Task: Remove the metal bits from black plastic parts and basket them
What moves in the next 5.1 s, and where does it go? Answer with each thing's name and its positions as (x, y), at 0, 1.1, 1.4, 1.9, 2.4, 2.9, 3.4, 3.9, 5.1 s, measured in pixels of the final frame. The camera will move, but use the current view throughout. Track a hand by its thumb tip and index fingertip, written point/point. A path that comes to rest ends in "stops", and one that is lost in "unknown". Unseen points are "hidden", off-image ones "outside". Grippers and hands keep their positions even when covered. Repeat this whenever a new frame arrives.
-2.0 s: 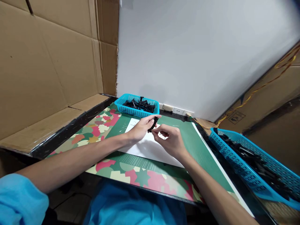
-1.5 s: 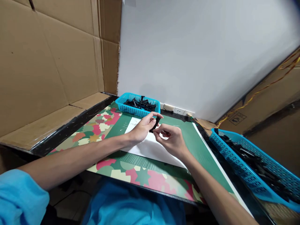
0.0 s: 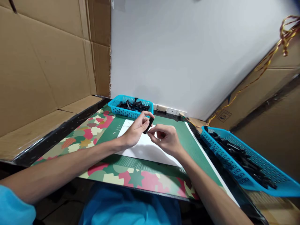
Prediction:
black plastic part: (149, 125) (149, 125) (150, 125) (148, 126) (148, 131) (149, 133) (151, 136) stops
left hand: (151, 120)/(153, 117) (152, 121)/(154, 118) (153, 121)/(154, 119) (152, 120)/(154, 120) (151, 123)/(154, 123) (149, 135)/(146, 135) (147, 139)/(146, 140) (149, 140)/(148, 140) (151, 139)/(146, 140)
right hand: (151, 134)/(150, 137) (150, 134)/(147, 136) (150, 134)/(148, 136) (150, 134)/(146, 133) (154, 131)/(151, 133) (154, 131)/(152, 132) (157, 121)/(156, 127) (150, 125)/(154, 135) (149, 127)/(153, 136)

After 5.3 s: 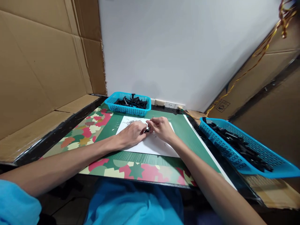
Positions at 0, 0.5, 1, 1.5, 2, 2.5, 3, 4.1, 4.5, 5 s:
black plastic part: (147, 130) (139, 115) (139, 110) (138, 116) (140, 121) (140, 121) (140, 122) (148, 127) stops
left hand: (148, 133)/(145, 134) (142, 114)/(138, 115) (138, 108)/(136, 112) (143, 118)/(139, 117) (144, 122)/(141, 121) (144, 122)/(141, 121) (144, 124)/(141, 122) (147, 130)/(149, 129) (147, 133)/(150, 131) (147, 133)/(150, 131)
right hand: (146, 121)/(151, 130) (152, 120)/(154, 127) (148, 127)/(147, 128) (155, 127)/(152, 129) (156, 131)/(151, 131) (155, 132)/(153, 134) (155, 132)/(152, 133) (156, 125)/(154, 126) stops

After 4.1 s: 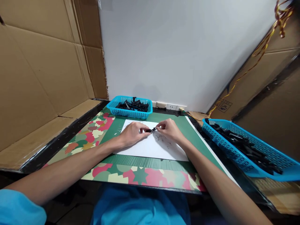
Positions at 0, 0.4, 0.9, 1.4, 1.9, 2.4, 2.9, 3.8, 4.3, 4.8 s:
left hand: (150, 133)/(152, 131) (149, 136)/(153, 134) (150, 136)/(153, 134) (150, 136)/(152, 134) (150, 134)/(151, 135) (150, 133)/(148, 137) stops

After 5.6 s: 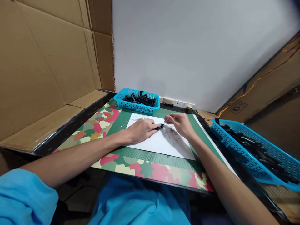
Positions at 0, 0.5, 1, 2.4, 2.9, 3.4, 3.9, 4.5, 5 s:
black plastic part: (158, 127) (159, 127) (159, 127) (147, 112) (160, 117) (165, 111) hidden hidden hidden
left hand: (157, 130)/(157, 132) (157, 130)/(157, 132) (157, 130)/(154, 134) (150, 115)/(150, 113) (160, 121)/(158, 114) (158, 114)/(157, 115) (155, 124)/(158, 126) (152, 97)/(151, 96) (151, 102)/(151, 98)
right hand: (167, 116)/(166, 121) (166, 115)/(166, 122) (166, 116)/(165, 123) (156, 127)/(156, 129) (162, 117)/(162, 115) (171, 110)/(171, 111) (233, 119)/(233, 116) (193, 110)/(191, 112) (158, 126)/(159, 127)

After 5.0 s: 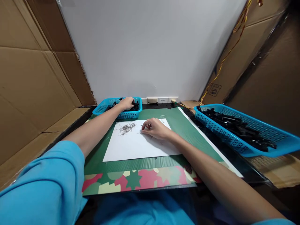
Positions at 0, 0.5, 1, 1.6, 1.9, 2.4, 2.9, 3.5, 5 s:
black plastic part: hidden (131, 99) (128, 120) (136, 128) (131, 127) (132, 128) (133, 134) (134, 133) (131, 135)
left hand: (135, 106)/(134, 102) (131, 100)/(130, 99) (128, 123)/(130, 115) (131, 127)/(136, 127) (131, 128)/(134, 125) (134, 127)/(137, 128) (135, 126)/(138, 130) (132, 121)/(137, 128) (135, 123)/(135, 129)
right hand: (143, 130)/(144, 131) (143, 129)/(142, 131) (141, 131)/(142, 132) (142, 130)/(142, 131) (141, 130)/(143, 132) (137, 124)/(139, 125) (133, 125)/(134, 121) (134, 123)/(138, 125) (133, 130)/(140, 129)

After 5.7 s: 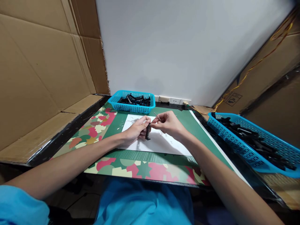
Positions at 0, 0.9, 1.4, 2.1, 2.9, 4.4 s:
black plastic part: (148, 131) (149, 121) (149, 126) (147, 127) (150, 126) (147, 126)
left hand: (151, 120)/(151, 124) (153, 121)/(148, 119) (149, 128)/(146, 127) (146, 130)/(145, 130) (148, 130)/(147, 129) (147, 128)/(148, 130)
right hand: (149, 125)/(154, 126) (154, 121)/(157, 122) (156, 124)/(156, 127) (152, 128)/(152, 131) (152, 119)/(150, 122) (149, 120)/(149, 123)

